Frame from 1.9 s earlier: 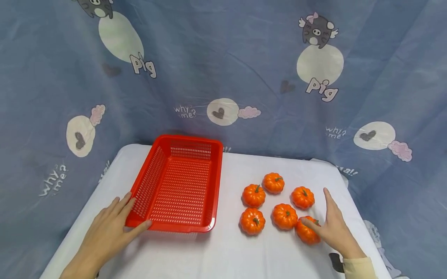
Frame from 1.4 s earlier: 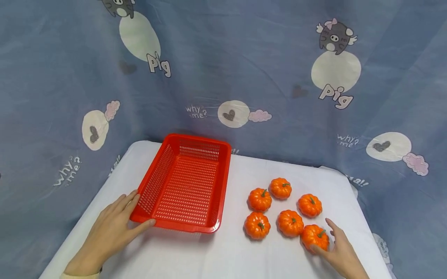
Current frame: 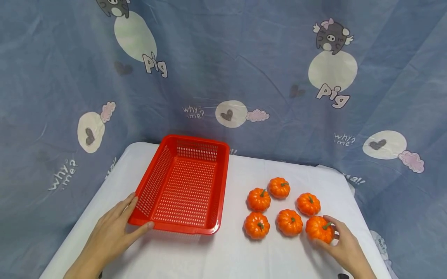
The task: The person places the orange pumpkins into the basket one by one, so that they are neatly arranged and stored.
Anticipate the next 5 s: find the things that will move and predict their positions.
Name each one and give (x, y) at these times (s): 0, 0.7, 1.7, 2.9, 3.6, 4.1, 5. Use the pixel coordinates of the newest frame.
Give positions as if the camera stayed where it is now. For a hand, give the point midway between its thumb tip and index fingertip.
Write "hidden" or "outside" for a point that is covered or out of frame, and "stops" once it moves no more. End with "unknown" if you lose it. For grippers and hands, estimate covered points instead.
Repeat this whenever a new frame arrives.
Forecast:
small orange pumpkin: (319, 231) (312, 220) (281, 203) (230, 196) (200, 195) (177, 189) (165, 181)
right hand: (310, 227) (301, 216) (272, 201) (222, 195) (191, 194) (169, 188) (156, 180)

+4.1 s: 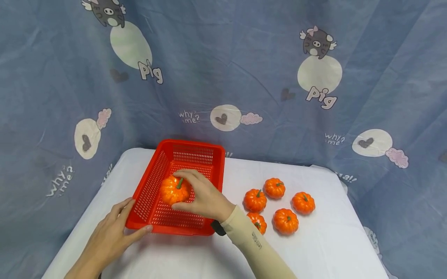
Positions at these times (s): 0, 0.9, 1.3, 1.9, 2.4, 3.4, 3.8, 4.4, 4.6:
small orange pumpkin: (175, 191) (163, 184) (161, 196) (162, 200) stops
right hand: (167, 190) (153, 183) (152, 196) (154, 200) (155, 199) (159, 191) (173, 185) (201, 185) (212, 186)

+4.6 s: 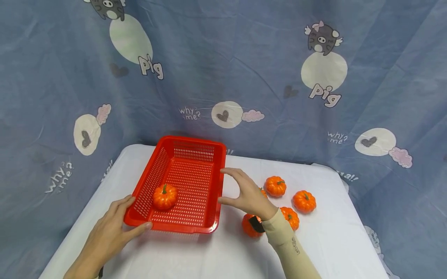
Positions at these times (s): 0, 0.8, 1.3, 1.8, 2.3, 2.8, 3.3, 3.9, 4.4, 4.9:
small orange pumpkin: (290, 219) (290, 219) (290, 219) (290, 219) (286, 217) (285, 217) (285, 215) (286, 210) (285, 204) (279, 200)
right hand: (213, 184) (257, 196) (276, 208) (278, 213) (277, 217) (277, 217) (277, 216) (277, 212) (277, 205) (271, 201)

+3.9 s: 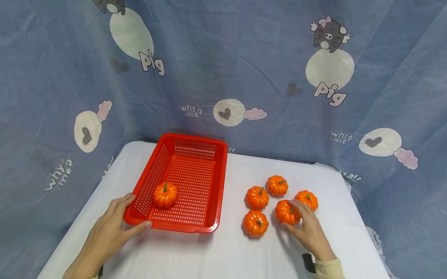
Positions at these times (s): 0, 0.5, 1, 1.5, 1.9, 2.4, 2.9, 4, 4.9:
small orange pumpkin: (288, 212) (287, 206) (281, 202) (272, 197) (259, 193) (245, 189) (231, 187) (201, 182) (190, 202)
right hand: (278, 212) (278, 205) (272, 201) (265, 197) (251, 194) (237, 190) (223, 187) (193, 181) (183, 201)

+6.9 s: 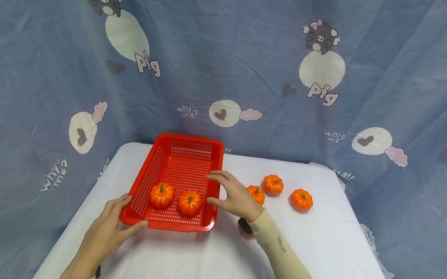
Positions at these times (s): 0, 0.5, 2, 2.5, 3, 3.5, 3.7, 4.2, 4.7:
small orange pumpkin: (301, 200) (301, 200) (301, 200) (301, 200) (301, 200) (301, 200) (301, 200) (299, 196) (294, 188)
right hand: (200, 187) (226, 194) (291, 197) (294, 199) (294, 199) (293, 199) (293, 199) (291, 195) (286, 189)

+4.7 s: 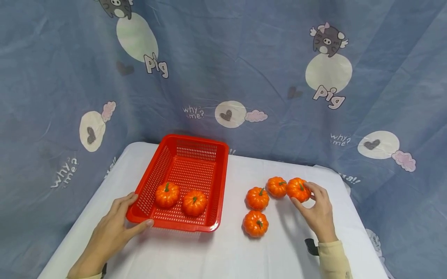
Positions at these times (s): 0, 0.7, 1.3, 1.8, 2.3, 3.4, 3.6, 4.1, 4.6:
small orange pumpkin: (299, 190) (280, 190) (261, 192) (245, 187) (231, 179) (190, 160) (183, 160) (176, 165) (176, 170)
right hand: (291, 191) (272, 192) (254, 194) (238, 190) (224, 182) (184, 163) (179, 159) (171, 163) (170, 169)

